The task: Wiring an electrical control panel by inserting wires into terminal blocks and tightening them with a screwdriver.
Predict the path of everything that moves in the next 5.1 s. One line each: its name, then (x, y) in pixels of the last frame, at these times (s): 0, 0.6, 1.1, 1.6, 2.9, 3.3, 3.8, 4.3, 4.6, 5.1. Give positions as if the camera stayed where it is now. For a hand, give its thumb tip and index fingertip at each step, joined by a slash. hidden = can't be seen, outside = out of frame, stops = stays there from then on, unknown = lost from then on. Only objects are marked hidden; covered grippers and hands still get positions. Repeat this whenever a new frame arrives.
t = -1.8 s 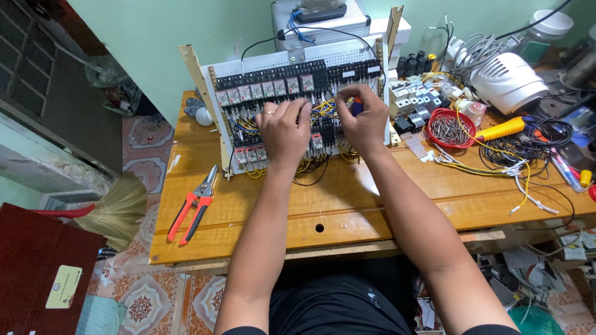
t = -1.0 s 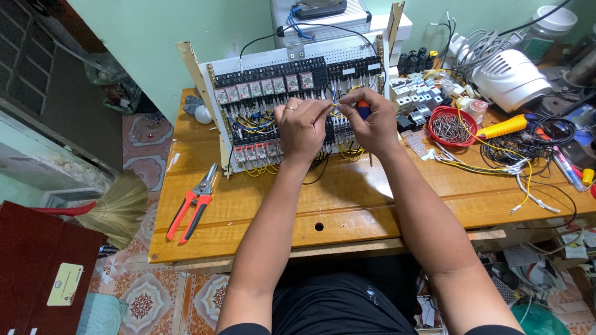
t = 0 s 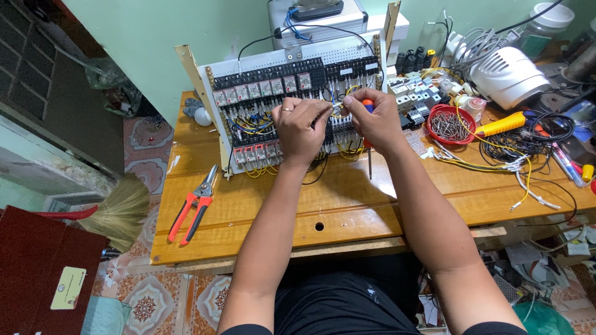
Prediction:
blue and orange screwdriver: (368, 111) (366, 110) (361, 112) (362, 110) (358, 83) (327, 89) (323, 92) (320, 94) (318, 95) (330, 86)
left hand: (331, 105)/(331, 105) (333, 110)/(333, 109) (331, 108)/(329, 107) (316, 106)/(313, 109) (316, 105)/(315, 110) (317, 106)/(313, 108) (313, 108)/(311, 108) (314, 108)/(311, 113) (315, 99)/(311, 107) (315, 109)/(313, 114)
right hand: (346, 98)/(342, 104) (346, 99)/(341, 103) (342, 101)/(339, 102) (346, 91)/(342, 93) (331, 91)/(342, 75) (324, 96)/(326, 95) (306, 104)/(311, 97) (306, 100)/(318, 92) (312, 110)/(296, 100) (329, 101)/(307, 88)

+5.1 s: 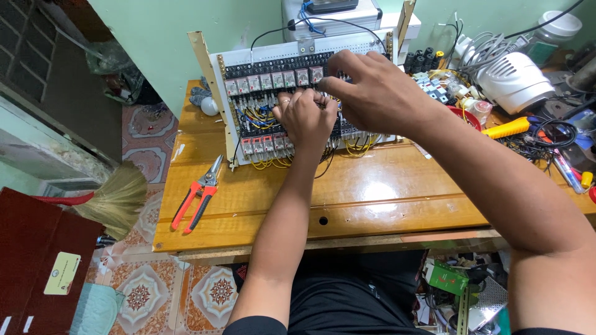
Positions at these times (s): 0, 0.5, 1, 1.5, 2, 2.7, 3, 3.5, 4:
blue and orange screwdriver: (346, 81) (347, 80) (350, 82) (348, 81) hidden hidden hidden hidden (421, 92)
right hand: (344, 96)/(324, 82) (332, 96)/(327, 83) (333, 98)/(331, 84) (330, 101)/(333, 87) (330, 100)/(335, 86) (346, 98)/(330, 85) (336, 97)/(334, 87) (338, 104)/(331, 90) (402, 102)/(414, 79)

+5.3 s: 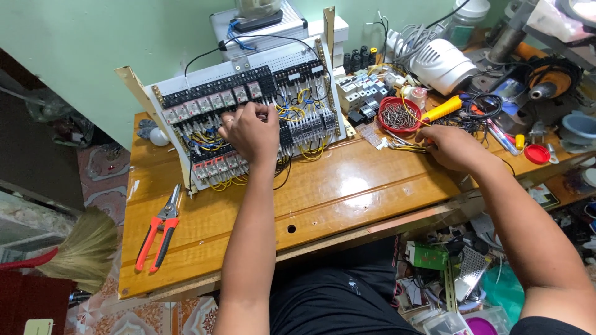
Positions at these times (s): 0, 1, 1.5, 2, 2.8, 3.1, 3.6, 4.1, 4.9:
blue and orange screwdriver: hidden (327, 132) (317, 118) (320, 111) stops
short yellow wire with white ends: (408, 148) (294, 122) (288, 123) (292, 154) (289, 110) (287, 111) (279, 117) (284, 112) (284, 113)
left hand: (271, 107)/(263, 112) (279, 111)/(280, 103) (282, 113)/(279, 106) (299, 121)/(296, 116) (301, 122)/(298, 119) (299, 121)/(295, 120) (247, 111)/(247, 112) (261, 116)/(259, 117) (268, 113)/(263, 115)
right hand: (428, 149)/(422, 143) (304, 138)/(299, 124) (294, 121)/(293, 113) (297, 106)/(298, 111) (303, 107)/(305, 112) (299, 107)/(302, 111) (301, 104)/(304, 108) (302, 108)/(303, 110) (301, 109)/(302, 111)

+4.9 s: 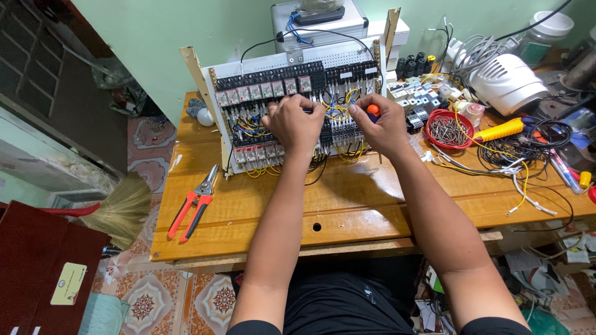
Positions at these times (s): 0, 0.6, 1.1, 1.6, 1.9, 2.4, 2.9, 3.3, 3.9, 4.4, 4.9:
blue and orange screwdriver: (373, 115) (374, 115) (373, 115) (372, 109) (354, 89) (340, 89) (334, 92) (330, 94) (323, 97) hidden hidden
short yellow wire with white ends: (333, 110) (334, 110) (325, 139) (326, 146) (326, 148) (327, 144) stops
right hand: (353, 108)/(353, 111) (352, 109)/(352, 110) (351, 110)/(351, 110) (354, 117)/(362, 100) (339, 91)/(354, 83) (326, 93)/(335, 83) (316, 112)/(322, 107) (319, 105)/(319, 93) (314, 105)/(321, 87) (321, 101)/(318, 91) (317, 103)/(321, 93)

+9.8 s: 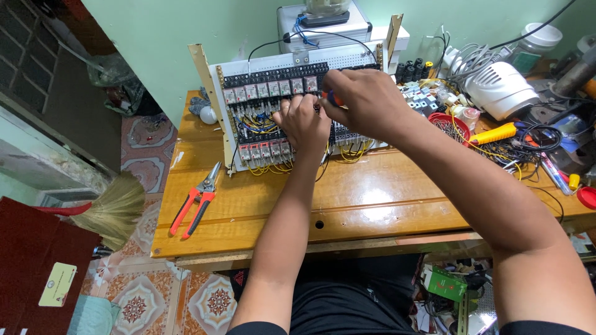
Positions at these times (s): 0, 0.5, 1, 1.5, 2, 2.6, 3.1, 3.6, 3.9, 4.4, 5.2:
blue and orange screwdriver: (332, 98) (360, 103) (338, 141) (372, 117) (386, 104) (395, 100) (385, 103) (383, 103) (384, 103) (384, 105) (393, 103)
short yellow wire with white ends: (328, 149) (326, 145) (327, 141) (342, 110) (356, 99) (362, 95) (357, 94) (357, 93) (357, 93) (357, 94) (365, 101)
left hand: (319, 105)/(315, 103) (320, 102)/(316, 106) (320, 100)/(315, 105) (322, 101)/(318, 104) (347, 103)/(343, 99) (357, 103)/(356, 97) (355, 110)/(354, 105) (356, 114)/(351, 114) (358, 109)/(352, 110) (356, 99)/(349, 102) (365, 106)/(362, 105)
right hand: (325, 98)/(331, 94) (345, 113)/(347, 108) (323, 150)/(335, 147) (354, 121)/(355, 120) (366, 101)/(368, 97) (370, 91)/(372, 88) (364, 92)/(365, 90) (361, 97)/(365, 80) (366, 95)/(366, 81) (365, 98)/(364, 94) (375, 91)/(370, 99)

